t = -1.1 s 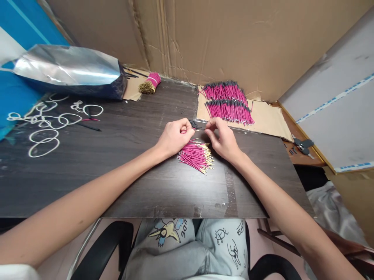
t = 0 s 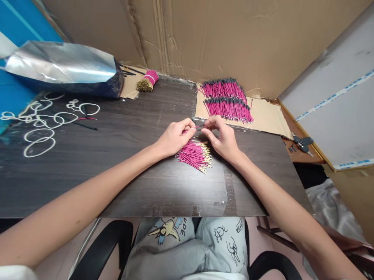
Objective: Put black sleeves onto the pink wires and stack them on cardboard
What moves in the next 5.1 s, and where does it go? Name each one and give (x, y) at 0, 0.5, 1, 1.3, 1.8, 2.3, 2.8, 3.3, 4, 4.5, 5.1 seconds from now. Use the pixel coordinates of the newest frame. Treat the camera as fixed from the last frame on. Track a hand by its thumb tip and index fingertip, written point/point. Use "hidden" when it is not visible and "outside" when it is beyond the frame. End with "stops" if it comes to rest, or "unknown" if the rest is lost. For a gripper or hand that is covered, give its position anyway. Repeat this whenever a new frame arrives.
small bunch of pink wires: (191, 130) (191, 129) (192, 130) (195, 128) (196, 128) (199, 129) (195, 123) (192, 123) (234, 111) (248, 112) (245, 113)
black sleeves: (200, 128) (201, 126) (202, 127) (202, 126) (201, 127) (202, 128) (194, 116) (188, 113) hidden hidden hidden
left hand: (195, 130)/(194, 134) (196, 129)/(194, 133) (197, 131)/(195, 135) (197, 130)/(195, 133) (196, 129)/(195, 133) (199, 131)/(196, 140) (197, 123)/(198, 131) (195, 118)/(197, 122) (193, 130)/(202, 130) (196, 137)/(197, 138) (195, 142)/(198, 142)
right hand: (204, 130)/(206, 127) (207, 129)/(206, 125) (207, 128)/(208, 124) (207, 127)/(208, 126) (207, 128)/(204, 128) (206, 127)/(205, 127) (195, 132)/(194, 134) (192, 133)/(194, 138) (230, 110)/(226, 116) (249, 113)/(246, 119) (247, 112)/(246, 120)

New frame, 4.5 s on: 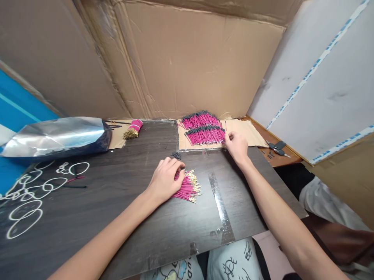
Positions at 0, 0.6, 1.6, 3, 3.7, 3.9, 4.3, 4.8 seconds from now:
small bunch of pink wires: hidden hidden (181, 176) (182, 165) (173, 152) (175, 154) (174, 154) (171, 155)
left hand: (184, 170)/(186, 171) (185, 175)/(187, 174) (180, 178)/(182, 176) (181, 166)/(181, 167) (171, 155)/(174, 157) (171, 156)/(174, 159) (171, 156)/(174, 160) (169, 155)/(171, 160)
right hand: (227, 136)/(226, 140) (225, 135)/(227, 141) (186, 178)/(186, 176) (185, 167)/(187, 170) (185, 161)/(184, 160) (187, 160)/(188, 161) (183, 153)/(184, 155) (184, 154)/(185, 157)

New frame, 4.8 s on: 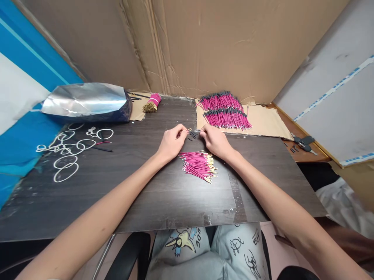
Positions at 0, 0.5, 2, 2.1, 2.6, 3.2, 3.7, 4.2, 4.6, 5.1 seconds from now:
small bunch of pink wires: (188, 131) (190, 135) (192, 138) (193, 138) (193, 136) (192, 136) (193, 136) (195, 137) stops
left hand: (186, 131)/(188, 137) (191, 136)/(191, 141) (194, 138)/(193, 143) (194, 139)/(194, 143) (194, 136)/(194, 141) (194, 136)/(193, 141) (194, 135)/(193, 140) (196, 137)/(195, 142) stops

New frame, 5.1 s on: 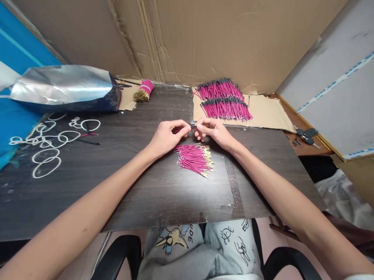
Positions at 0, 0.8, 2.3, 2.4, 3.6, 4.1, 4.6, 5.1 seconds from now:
small bunch of pink wires: (192, 129) (194, 128) (180, 121) (180, 121) (183, 124) (183, 124) (244, 105) (249, 111)
black sleeves: (194, 128) (197, 126) (172, 109) (170, 109) hidden hidden hidden hidden
left hand: (192, 129)/(191, 134) (195, 128)/(195, 132) (180, 114)/(180, 116) (178, 114)/(178, 116) (180, 116)/(181, 116) (179, 116)/(181, 117) (178, 120)/(179, 116) (184, 126)/(186, 123)
right hand: (195, 126)/(197, 131) (189, 135)/(191, 134) (185, 129)/(189, 137) (185, 130)/(189, 137) (188, 128)/(189, 135) (189, 129)/(190, 136) (249, 104)/(243, 110) (251, 112)/(249, 117)

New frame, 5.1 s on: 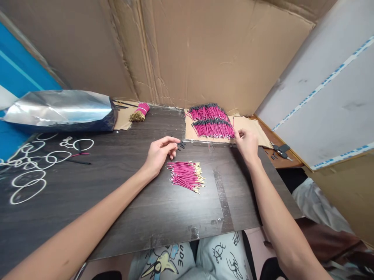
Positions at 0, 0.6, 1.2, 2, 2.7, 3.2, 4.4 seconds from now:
small bunch of pink wires: hidden hidden hidden hidden (185, 162) (191, 158) (186, 154)
left hand: (178, 146)/(180, 143) (181, 148)/(182, 146) (182, 147)/(183, 147) (187, 153)/(187, 156) (189, 164)/(187, 166) (187, 158)/(185, 162) (187, 155)/(187, 158)
right hand: (236, 132)/(235, 136) (235, 133)/(234, 135) (230, 132)/(229, 134) (203, 148)/(202, 151) (201, 153)/(199, 157) (200, 158)/(199, 160) (192, 155)/(191, 156)

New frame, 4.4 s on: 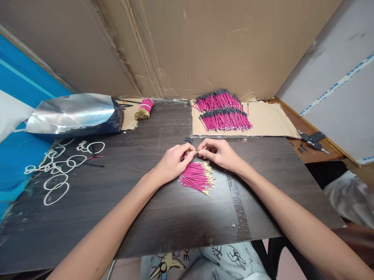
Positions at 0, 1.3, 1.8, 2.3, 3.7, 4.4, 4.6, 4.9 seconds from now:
small bunch of pink wires: (193, 152) hidden (193, 144) (168, 133) (186, 142) (189, 143) stops

